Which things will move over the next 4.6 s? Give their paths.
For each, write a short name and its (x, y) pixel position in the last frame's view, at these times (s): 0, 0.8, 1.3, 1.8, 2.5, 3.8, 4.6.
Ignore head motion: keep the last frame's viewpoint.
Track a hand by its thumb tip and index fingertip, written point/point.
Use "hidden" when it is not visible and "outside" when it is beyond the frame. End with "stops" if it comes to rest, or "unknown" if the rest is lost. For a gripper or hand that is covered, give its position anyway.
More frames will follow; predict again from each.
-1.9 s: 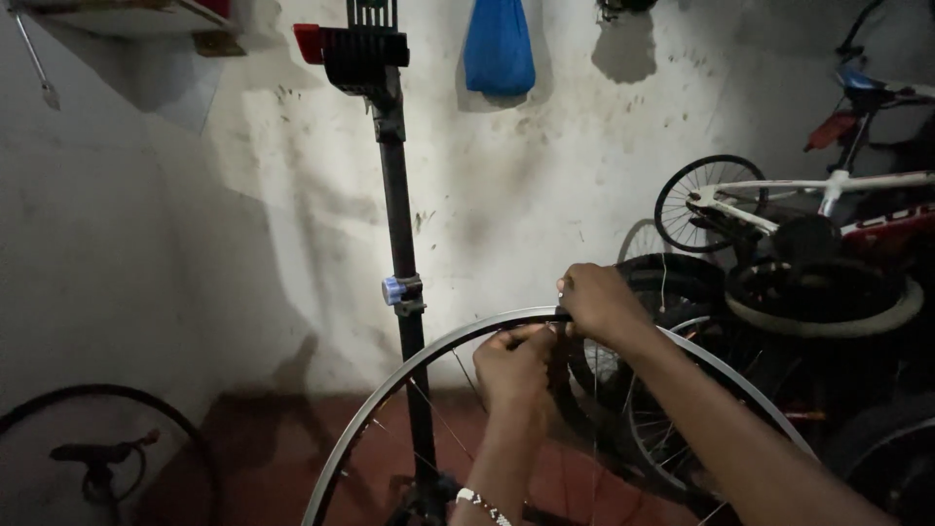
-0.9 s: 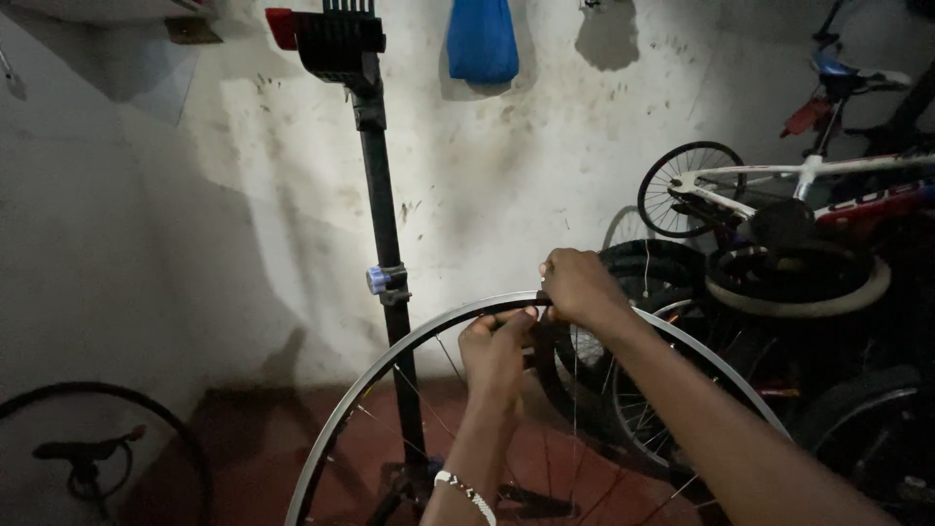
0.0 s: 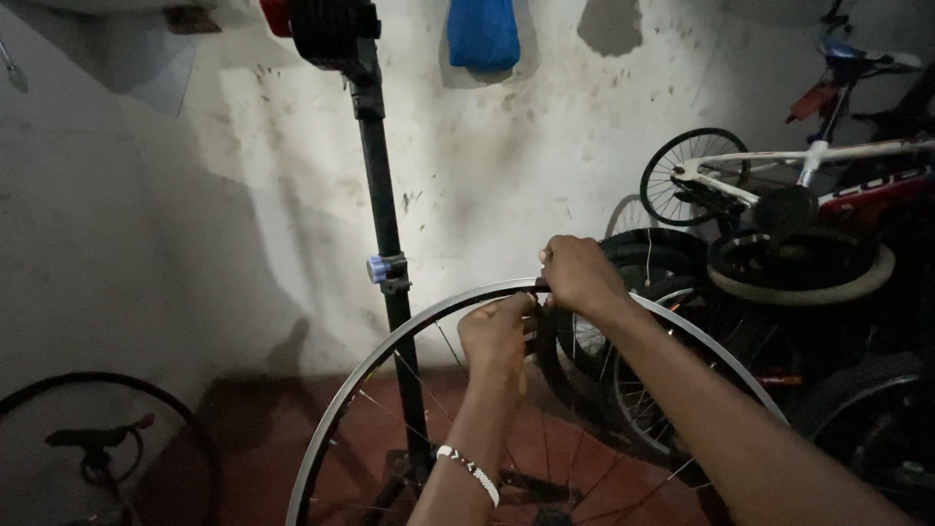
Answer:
silver-rimmed spoked bicycle wheel: (555, 435) (562, 429) (560, 427) (560, 406) (559, 406) (563, 420) (563, 415)
right hand: (542, 261)/(549, 264) (548, 257)/(554, 265) (544, 282)/(553, 259) (527, 259)/(518, 260) (543, 268)/(531, 273) (541, 264)/(553, 284) (537, 267)/(532, 268)

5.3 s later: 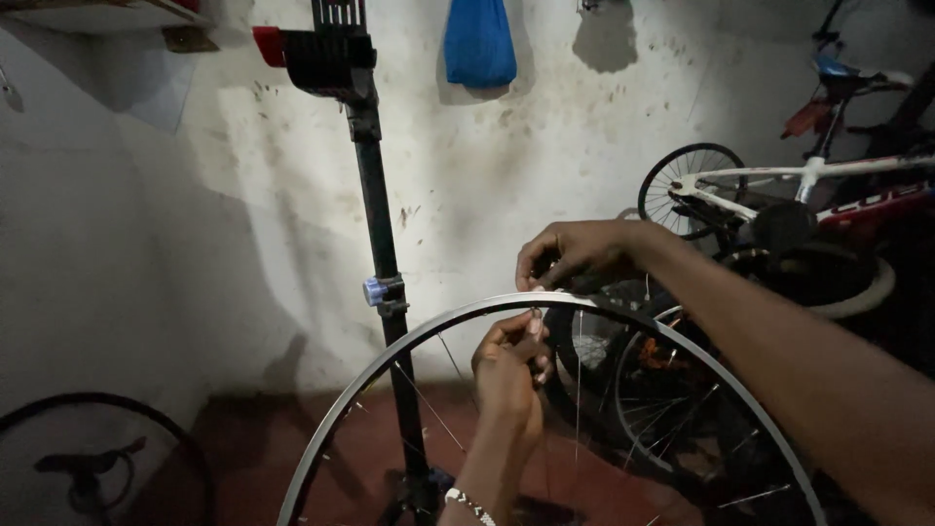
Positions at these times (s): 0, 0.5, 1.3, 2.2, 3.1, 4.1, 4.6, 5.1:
silver-rimmed spoked bicycle wheel: (552, 441) (552, 437) (550, 441) (558, 484) (565, 495) (541, 448) (564, 439) (564, 445)
small round spoke wrench: hidden hidden hidden hidden hidden hidden (571, 323) (536, 348)
left hand: (542, 327)/(535, 321) (537, 313)/(528, 312) (538, 316)/(529, 319) (543, 320)/(546, 321) (552, 316)/(556, 331) (498, 307)/(512, 285) (508, 311)/(518, 300) (510, 314)/(520, 297)
right hand: (538, 291)/(521, 290) (546, 292)/(532, 296) (547, 291)/(531, 291) (543, 306)/(533, 303) (556, 295)/(549, 300) (518, 271)/(511, 270) (570, 300)/(566, 303) (546, 354)/(540, 333)

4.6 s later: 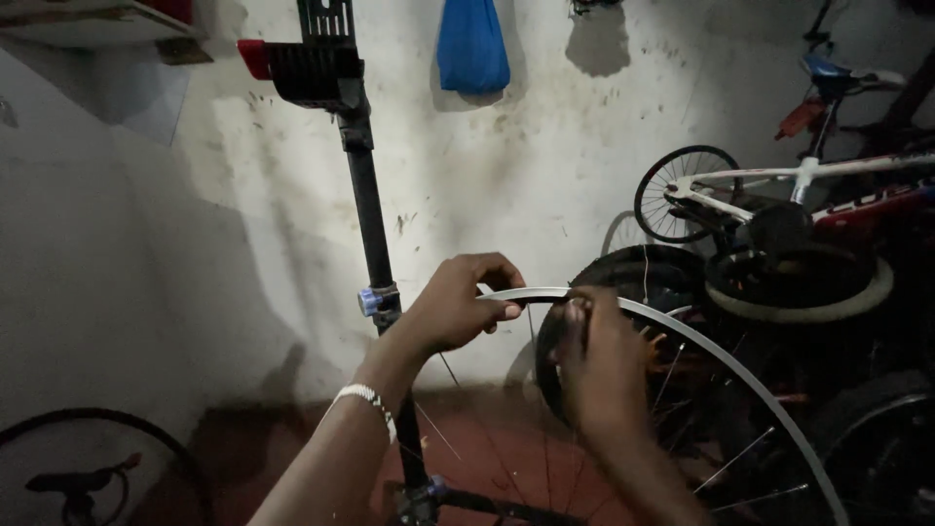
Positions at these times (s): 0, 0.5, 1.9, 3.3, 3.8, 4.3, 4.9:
silver-rimmed spoked bicycle wheel: (570, 438) (570, 444) (563, 456) (556, 458) (560, 443) stops
small round spoke wrench: (574, 321) (539, 347) (521, 352) (555, 237) (547, 257) hidden hidden
left hand: (511, 311)/(520, 300) (512, 313)/(523, 296) (486, 313)/(515, 305) (509, 308)/(507, 292) (522, 308)/(490, 281) (520, 312)/(490, 284) (525, 315)/(496, 289)
right hand: (572, 299)/(568, 302) (550, 353)/(543, 333) (527, 353)/(514, 334) (528, 236)/(524, 232) (531, 293)/(512, 288) (510, 296)/(508, 301) (531, 297)/(522, 299)

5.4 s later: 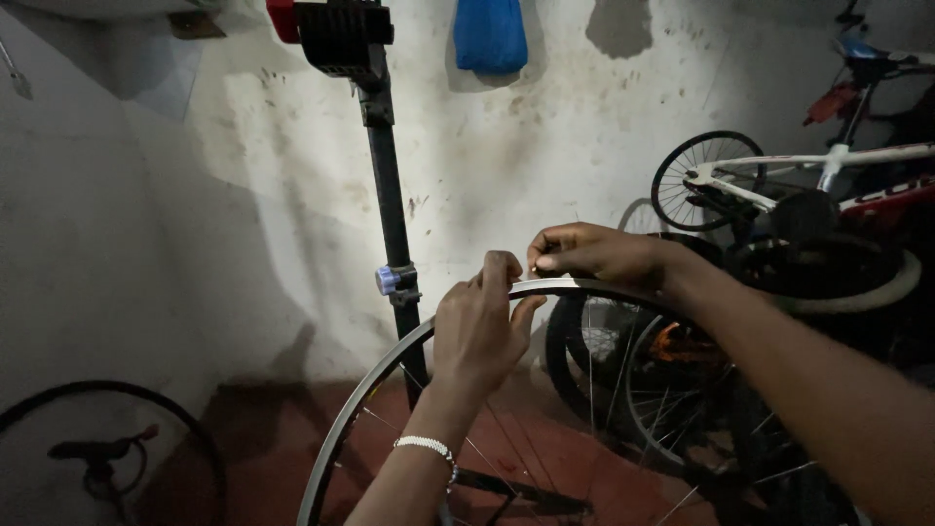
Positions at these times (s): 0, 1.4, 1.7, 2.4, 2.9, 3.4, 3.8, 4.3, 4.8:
silver-rimmed spoked bicycle wheel: (579, 435) (587, 464) (582, 464) (579, 451) (571, 465) outside (552, 525) outside outside
small round spoke wrench: hidden hidden hidden hidden hidden (656, 236) (640, 377) (626, 383) (623, 391)
left hand: (545, 297)/(513, 275) (474, 409)/(505, 413) (502, 379)/(486, 385) (583, 377)/(606, 395) (625, 524)/outside outside/(626, 524) (564, 442)/(561, 498) (557, 456)/(573, 462) (555, 452)/(567, 480)
right hand: (531, 264)/(530, 272) (559, 280)/(545, 296) (560, 276)/(544, 291) (539, 263)/(534, 274) (546, 259)/(551, 270) (630, 220)/(614, 227) (591, 365)/(574, 368) (576, 376)/(563, 380) (571, 385)/(560, 386)

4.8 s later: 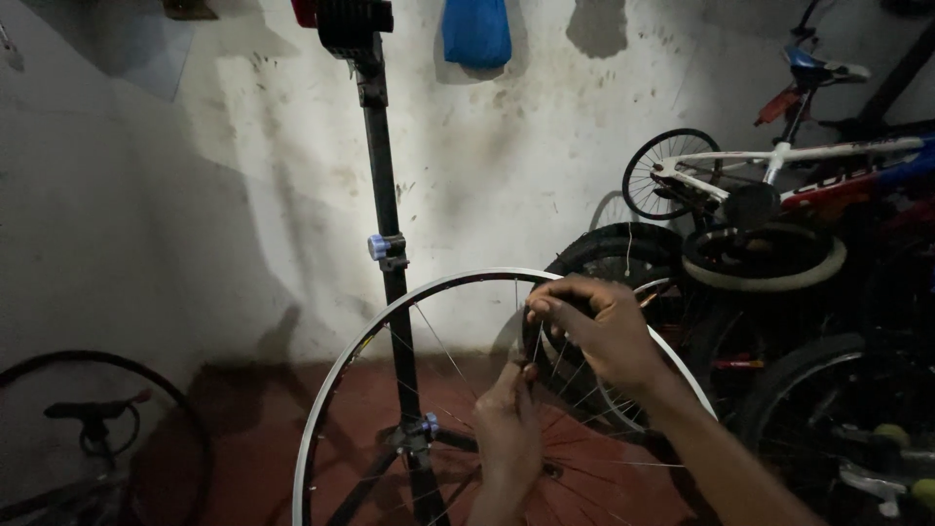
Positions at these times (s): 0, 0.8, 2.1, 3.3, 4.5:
left hand: (524, 369)/(533, 392) (525, 375)/(535, 362) (512, 386)/(525, 360) (516, 384)/(530, 359) (506, 400)/(523, 392)
right hand: (536, 302)/(528, 307) (521, 323)/(515, 294) (521, 316)/(504, 305) (507, 333)/(534, 313) (515, 333)/(529, 308)

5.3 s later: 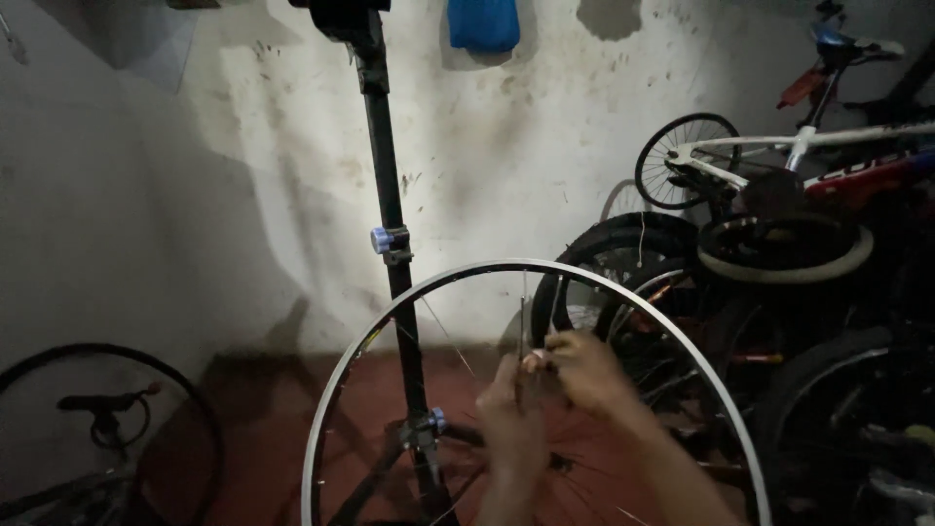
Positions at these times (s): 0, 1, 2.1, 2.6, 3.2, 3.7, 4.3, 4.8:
silver-rimmed spoked bicycle wheel: (535, 421) (547, 421) (546, 405) (552, 405) (568, 394) (580, 401) (561, 389) (557, 380)
small round spoke wrench: hidden hidden (561, 380) (569, 384) (578, 364) (574, 366) (579, 380) (558, 263)
left hand: (531, 361)/(532, 381) (521, 396)/(531, 391) (551, 289)/(540, 291) (490, 326)/(483, 305) (501, 318)/(505, 312) (471, 365)/(476, 366) (542, 240)/(553, 235) (526, 235)/(537, 237)
right hand: (542, 356)/(543, 346) (542, 359)/(529, 364) (536, 366)/(538, 359) (550, 377)/(547, 368) (559, 356)/(558, 362) (556, 356)/(552, 356) (562, 367)/(558, 361) (552, 265)/(557, 244)

